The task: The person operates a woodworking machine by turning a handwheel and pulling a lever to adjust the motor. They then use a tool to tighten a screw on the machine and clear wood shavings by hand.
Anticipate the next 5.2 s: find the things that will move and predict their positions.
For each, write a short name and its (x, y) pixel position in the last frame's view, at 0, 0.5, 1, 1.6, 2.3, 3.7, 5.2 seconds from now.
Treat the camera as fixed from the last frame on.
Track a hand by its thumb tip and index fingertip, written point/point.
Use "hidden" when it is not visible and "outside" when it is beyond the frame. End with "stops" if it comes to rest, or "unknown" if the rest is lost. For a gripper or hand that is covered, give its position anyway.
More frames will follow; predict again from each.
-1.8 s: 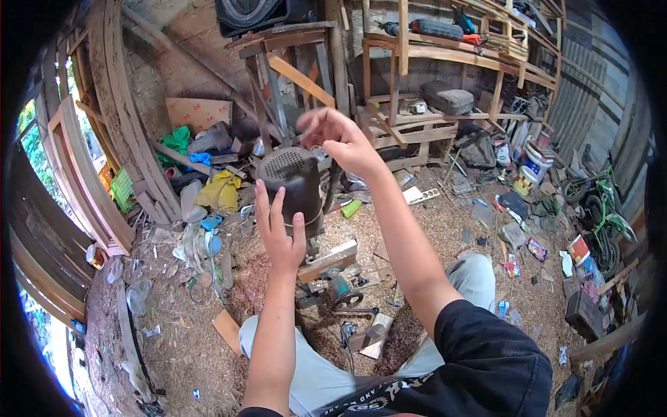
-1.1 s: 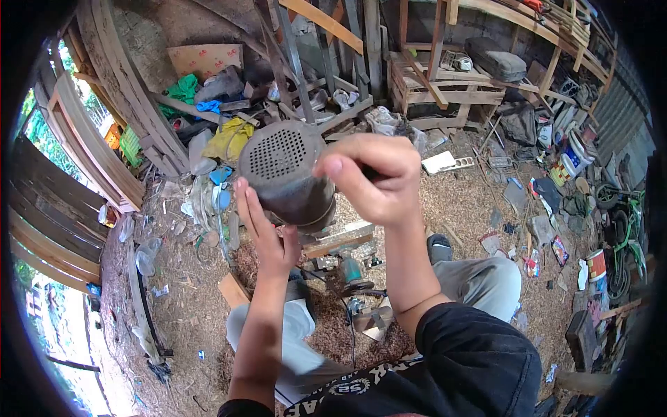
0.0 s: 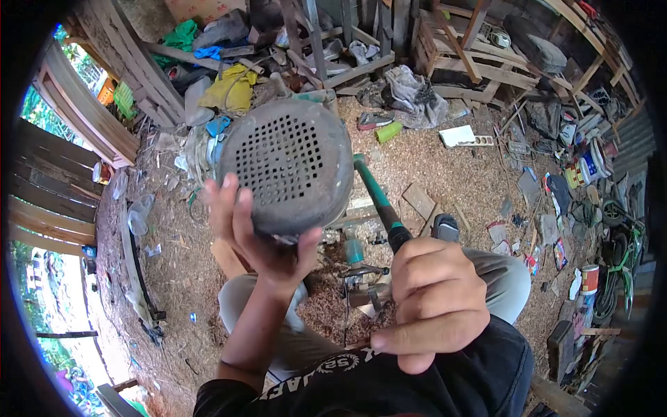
green machine lever with black grip: (389, 217) (384, 266) (385, 222) (374, 263) (382, 236) (379, 242) (382, 116)
dark grey machine motor head: (287, 167) (290, 186) (290, 162) (293, 165) (276, 178) (305, 166) (300, 149)
left hand: (325, 231)/(239, 190) (322, 244)/(253, 205) (327, 223)/(250, 178) (290, 230)/(242, 181) (201, 259)/(186, 215) (271, 249)/(239, 217) (243, 241)/(204, 197)
right hand: (382, 369)/(379, 339) (388, 374)/(381, 347) (408, 373)/(388, 342) (473, 378)/(382, 347) (363, 276)/(374, 252) (369, 276)/(374, 280) (371, 150)/(363, 134)

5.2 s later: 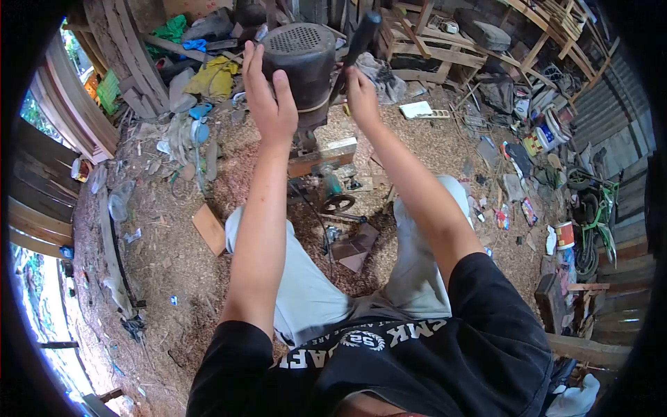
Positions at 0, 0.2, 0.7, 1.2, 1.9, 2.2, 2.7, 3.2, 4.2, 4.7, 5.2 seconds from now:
green machine lever with black grip: (353, 52) (340, 34) hidden hidden hidden hidden outside outside (372, 39) (373, 34) (379, 38)
left hand: (281, 70)/(263, 44) (274, 75)/(251, 50) (268, 80)/(258, 53) unknown
right hand: (347, 69)/(341, 65) (335, 54)/(334, 51) (361, 206)/(366, 205) (347, 215)/(358, 221) (345, 215)/(359, 220) (361, 222)/(368, 216) outside/(343, 8) outside (375, 15)/(367, 33) (383, 22)/(365, 34) (402, 63)/(378, 70)

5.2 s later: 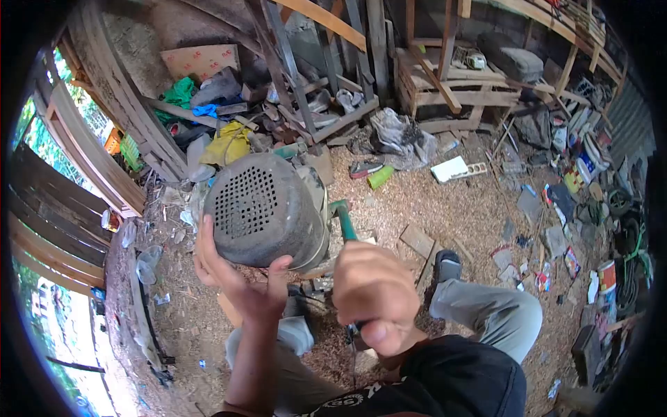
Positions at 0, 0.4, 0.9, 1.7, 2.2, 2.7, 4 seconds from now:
green machine lever with black grip: (349, 234) (341, 293) (330, 327) (346, 293) (363, 297) (361, 286) (356, 182)
dark grey machine motor head: (265, 212) (269, 211) (270, 226) (270, 226) (274, 247) (278, 236) (251, 238)
left hand: (293, 251)/(210, 220) (288, 260)/(209, 224) (212, 278)/(209, 250) (154, 306)/(166, 279) (266, 312)/(234, 286) (262, 263)/(236, 242) (200, 285)/(180, 249)
right hand: (372, 337)/(344, 311) (369, 346)/(356, 329) (325, 317)/(314, 312) (341, 297)/(352, 304) (369, 333)/(381, 318) (361, 324)/(365, 327) (330, 243)/(342, 207)

